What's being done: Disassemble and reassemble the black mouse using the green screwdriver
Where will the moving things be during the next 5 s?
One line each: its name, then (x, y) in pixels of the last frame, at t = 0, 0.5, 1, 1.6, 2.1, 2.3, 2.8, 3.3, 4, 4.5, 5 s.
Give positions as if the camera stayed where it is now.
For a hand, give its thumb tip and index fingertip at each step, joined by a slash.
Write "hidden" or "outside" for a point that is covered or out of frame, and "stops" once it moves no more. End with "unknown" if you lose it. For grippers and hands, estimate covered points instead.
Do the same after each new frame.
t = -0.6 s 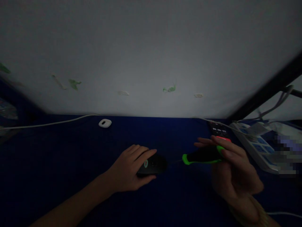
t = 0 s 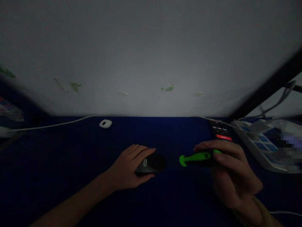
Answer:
green and black screwdriver: (197, 159) (195, 157) (191, 147) (202, 140) (171, 143) (168, 147) (160, 149) stops
black mouse body with circuit board: (151, 163) (150, 154) (149, 153) (151, 159) (151, 171) (152, 169) (154, 173) (153, 170) (149, 167) (152, 167) (152, 165)
left hand: (153, 174)/(155, 150) (152, 163)/(152, 143) (151, 163)/(151, 142) (154, 173)/(152, 149) (156, 181)/(154, 172) (154, 164)/(152, 165) (151, 158)/(150, 163) (147, 155)/(154, 154) (146, 156)/(152, 150) (146, 162)/(153, 149) (139, 168)/(152, 152)
right hand: (211, 165)/(216, 155) (197, 163)/(206, 159) (196, 150)/(206, 138) (207, 132)/(214, 135) (171, 145)/(180, 140) (168, 150)/(170, 137) (159, 187)/(153, 166) (159, 190)/(146, 176) (160, 182)/(147, 173) (161, 176)/(152, 157) (161, 170)/(159, 146)

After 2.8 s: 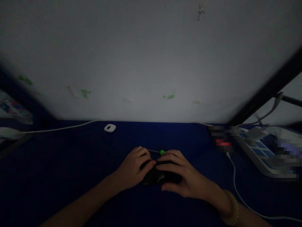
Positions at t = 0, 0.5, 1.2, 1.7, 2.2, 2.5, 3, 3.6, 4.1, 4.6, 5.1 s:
green and black screwdriver: (163, 152) (163, 152) (163, 152) (163, 152) (163, 152) (171, 154) (171, 154) (179, 144) (203, 150) (203, 152) (203, 154)
black mouse body with circuit board: (157, 176) (156, 174) (152, 171) (155, 170) (155, 169) (155, 170) (154, 164) stops
left hand: (154, 161)/(153, 166) (150, 159)/(157, 158) (149, 159)/(155, 154) (149, 166)/(156, 153) (143, 171)/(156, 156) (153, 187)/(160, 158) (146, 162)/(154, 153) (152, 177)/(151, 153) (151, 176)/(151, 156) stops
right hand: (162, 190)/(156, 169) (162, 193)/(150, 179) (163, 186)/(150, 176) (164, 180)/(155, 160) (164, 174)/(162, 150) (172, 155)/(169, 144) (177, 160)/(171, 145) (185, 147)/(185, 137) (210, 149)/(214, 137) (208, 153)/(221, 139) (203, 159)/(221, 145)

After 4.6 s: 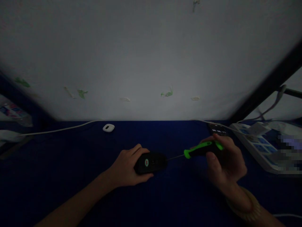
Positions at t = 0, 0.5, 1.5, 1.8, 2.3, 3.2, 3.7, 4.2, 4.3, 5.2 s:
green and black screwdriver: (198, 150) (196, 153) (195, 158) (194, 156) (194, 151) (194, 152) (194, 152) (194, 152) (193, 151) (196, 148)
right hand: (206, 151)/(218, 136) (201, 157)/(218, 142) (196, 161)/(219, 158) (200, 161)/(215, 152) (204, 154)/(216, 146) (204, 153)/(217, 141) (204, 154)/(220, 142) (201, 154)/(222, 143) (199, 155)/(219, 141) (202, 150)/(218, 137)

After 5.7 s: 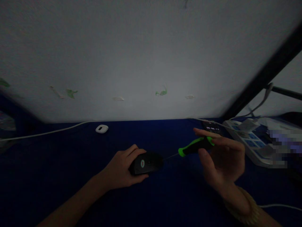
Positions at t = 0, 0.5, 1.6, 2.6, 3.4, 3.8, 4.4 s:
green and black screwdriver: (192, 148) (189, 147) (186, 145) (191, 145) (191, 146) (189, 144) (199, 149)
right hand: (196, 148)/(213, 142) (199, 148)/(204, 132) (185, 152)/(207, 136) (192, 149)/(210, 127) (187, 150)/(203, 125) (177, 152)/(205, 123) (187, 152)/(224, 130)

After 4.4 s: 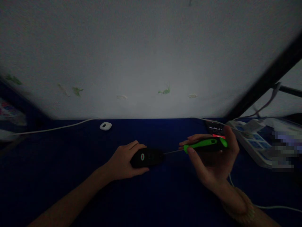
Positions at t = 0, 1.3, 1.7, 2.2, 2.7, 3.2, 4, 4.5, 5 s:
green and black screwdriver: (200, 146) (187, 147) (184, 146) (176, 140) (172, 142) (170, 141) stops
black mouse body with circuit board: (147, 158) (148, 148) (141, 146) (143, 145) (145, 151) (148, 152) (149, 155) (150, 156) (152, 155)
left hand: (148, 169)/(146, 149) (139, 153)/(152, 150) (142, 150)/(141, 137) (143, 153)/(141, 139) (145, 158)/(142, 142) (150, 162)/(147, 148) (150, 161)/(152, 150) (148, 160)/(154, 152) (148, 156)/(156, 158)
right hand: (189, 150)/(227, 128) (179, 152)/(198, 138) (178, 151)/(191, 139) (172, 143)/(178, 138) (170, 144)/(171, 138) (166, 159)/(162, 145) (164, 163)/(161, 147) (163, 161)/(161, 147) (164, 157)/(165, 139)

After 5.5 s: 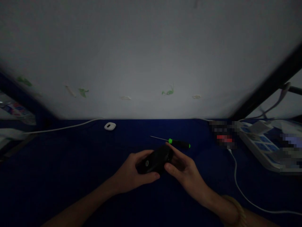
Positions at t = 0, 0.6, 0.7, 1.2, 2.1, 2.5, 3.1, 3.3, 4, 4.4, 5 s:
black mouse body with circuit board: (155, 160) (153, 159) (153, 159) (155, 159) (156, 171) (158, 173) (155, 171) (156, 171) (160, 170) stops
black mouse top shell: hidden hidden hidden hidden (162, 168) (163, 170) (175, 143) (176, 140) (164, 156) (164, 157) (169, 148)
left hand: (159, 177)/(160, 157) (157, 172)/(157, 152) (157, 174)/(158, 153) (155, 176)/(157, 146) (157, 188)/(155, 164) (159, 186)/(156, 164) (156, 188)/(156, 158) (147, 170)/(148, 166) (149, 167)/(145, 171) (149, 162)/(147, 167) (147, 154)/(146, 157)
right hand: (166, 165)/(164, 142) (163, 164)/(162, 141) (163, 165)/(162, 141) (166, 155)/(164, 143) (165, 167)/(175, 173) (161, 189)/(154, 166) (177, 148)/(174, 140) (183, 136)/(174, 141) (169, 153)/(161, 153) (169, 152)/(162, 156) (170, 152)/(164, 145)

